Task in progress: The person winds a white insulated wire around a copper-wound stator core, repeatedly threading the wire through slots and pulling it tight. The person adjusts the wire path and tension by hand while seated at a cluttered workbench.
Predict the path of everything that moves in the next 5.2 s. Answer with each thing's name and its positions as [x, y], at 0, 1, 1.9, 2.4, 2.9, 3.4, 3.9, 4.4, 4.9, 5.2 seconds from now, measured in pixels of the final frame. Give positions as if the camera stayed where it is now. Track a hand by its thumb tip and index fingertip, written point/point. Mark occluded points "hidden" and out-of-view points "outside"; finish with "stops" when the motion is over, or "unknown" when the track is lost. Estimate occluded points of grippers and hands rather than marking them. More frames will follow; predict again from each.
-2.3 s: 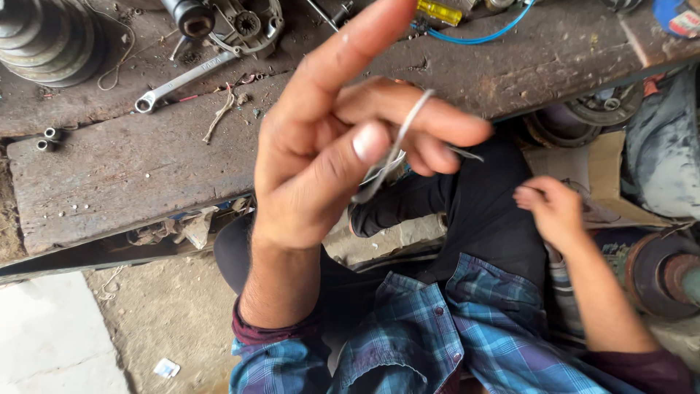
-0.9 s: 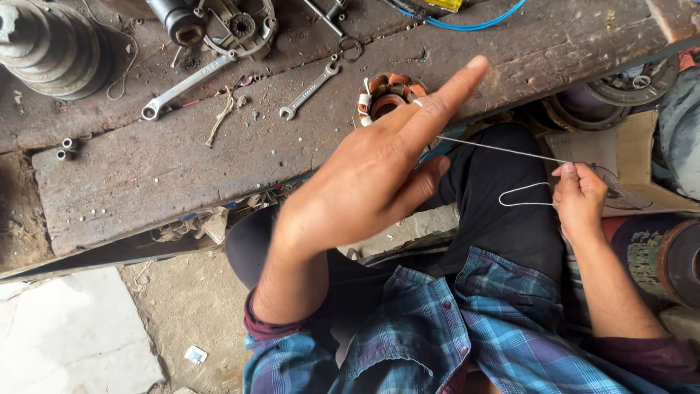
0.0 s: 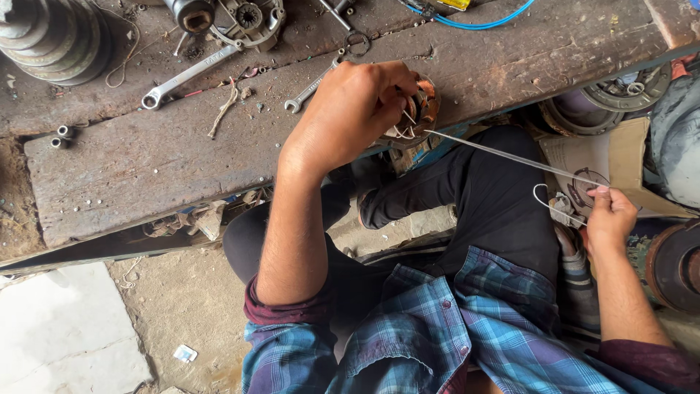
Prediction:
white insulated wire: [514, 158] [443, 156] [439, 160] [460, 169] [426, 156] [436, 174] [468, 136] [458, 175] [460, 104] [452, 132]
copper-wound stator core: [409, 112] [412, 111] [415, 112] [416, 110] [417, 116] [414, 114] [387, 111] stops
left hand: [400, 104]/[414, 86] [408, 128]/[408, 117] [412, 138]/[410, 128] [412, 138]/[413, 122] [410, 147]/[411, 122] [412, 147]/[405, 125] [458, 131]/[458, 125] [438, 104]/[422, 41] [377, 69]/[393, 79] [366, 50]/[381, 58]
right hand: [596, 182]/[588, 188] [459, 183]/[448, 186] [449, 186]/[440, 189] [501, 203]/[483, 203] [458, 196]/[459, 214] [487, 186]/[470, 197] [477, 161]/[470, 157] [528, 193]/[516, 180] [522, 161]/[503, 164] [518, 166]/[501, 172]

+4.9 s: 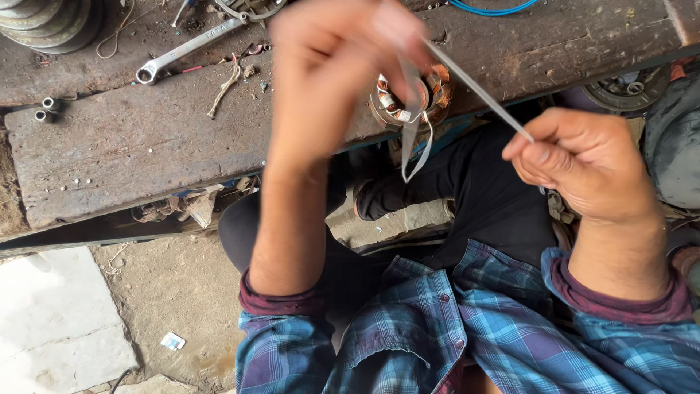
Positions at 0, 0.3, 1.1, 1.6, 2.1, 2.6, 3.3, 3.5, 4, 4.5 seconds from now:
white insulated wire: [476, 90] [464, 121] [420, 68] [454, 172] [310, 135] [414, 110] [442, 106] [427, 124] [437, 105] [415, 89]
left hand: [393, 48]/[409, 59] [384, 25]/[397, 36] outside/[281, 1] [515, 112]/[494, 97] outside/[304, 7] [459, 97]/[451, 76] [452, 80]/[434, 69] [450, 87]/[440, 70] [445, 82]/[426, 72] [428, 59]/[405, 65]
right hand: [534, 152]/[513, 155] [526, 158]/[508, 164] [525, 141]/[512, 145] [509, 113]/[503, 127] [511, 132]/[496, 133] [451, 82]/[446, 72] [442, 69]/[445, 66] [449, 75]/[444, 67] [432, 85]/[427, 73] [443, 123]/[457, 108]

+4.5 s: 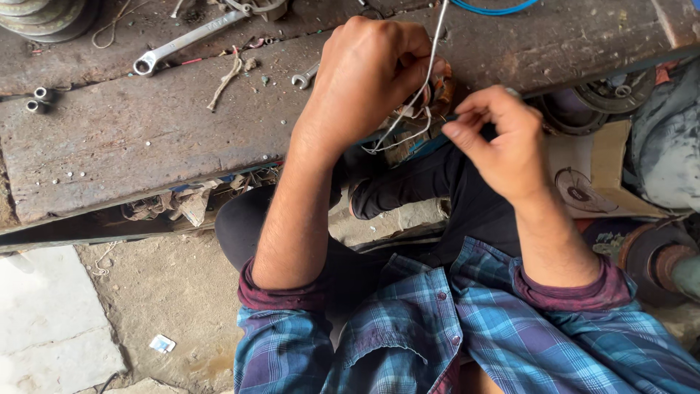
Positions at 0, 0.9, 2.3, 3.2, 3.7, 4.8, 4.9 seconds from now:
white insulated wire: [421, 90] [390, 174] [491, 160] [486, 166] [468, 162] [440, 169] [442, 168]
left hand: [436, 60]/[412, 66] [491, 92]/[476, 73] [457, 65]/[461, 45] [422, 105]/[429, 95] [421, 109]/[441, 99] [426, 122]/[414, 112] [425, 119]/[421, 107]
right hand: [447, 124]/[461, 110] [501, 162]/[505, 162] [546, 181]/[543, 199] [569, 204]/[573, 213] [505, 161]/[510, 154] [466, 201]/[459, 195] [466, 207]/[461, 202]

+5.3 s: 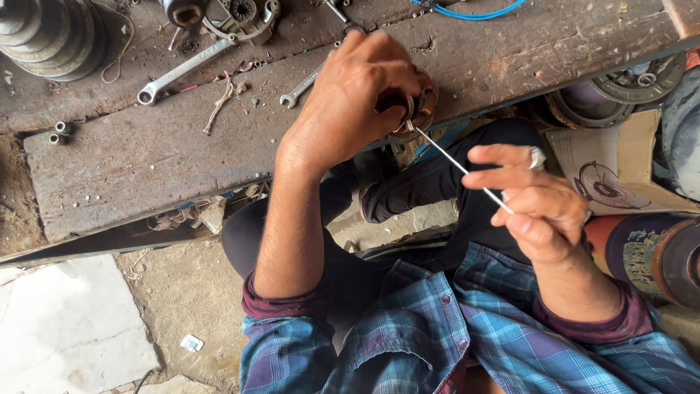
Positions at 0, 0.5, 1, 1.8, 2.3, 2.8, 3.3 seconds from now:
white insulated wire: [459, 166] [420, 160] [420, 158] [417, 166] [396, 161] [452, 179] [448, 176]
copper-wound stator core: [409, 105] [399, 110] [393, 107] [405, 111] [381, 105] [376, 102] [373, 95]
left hand: [397, 108]/[410, 89] [400, 80]/[399, 67] [393, 71]/[392, 60] [407, 139]/[400, 125] [383, 139]/[394, 69] [372, 141]/[375, 61] [381, 133]/[361, 56]
right hand: [513, 210]/[500, 216] [461, 205]/[463, 216] [470, 184]/[469, 202] [454, 201]/[445, 210] [405, 204]/[407, 209] [377, 215]/[382, 208] [382, 221]/[386, 214]

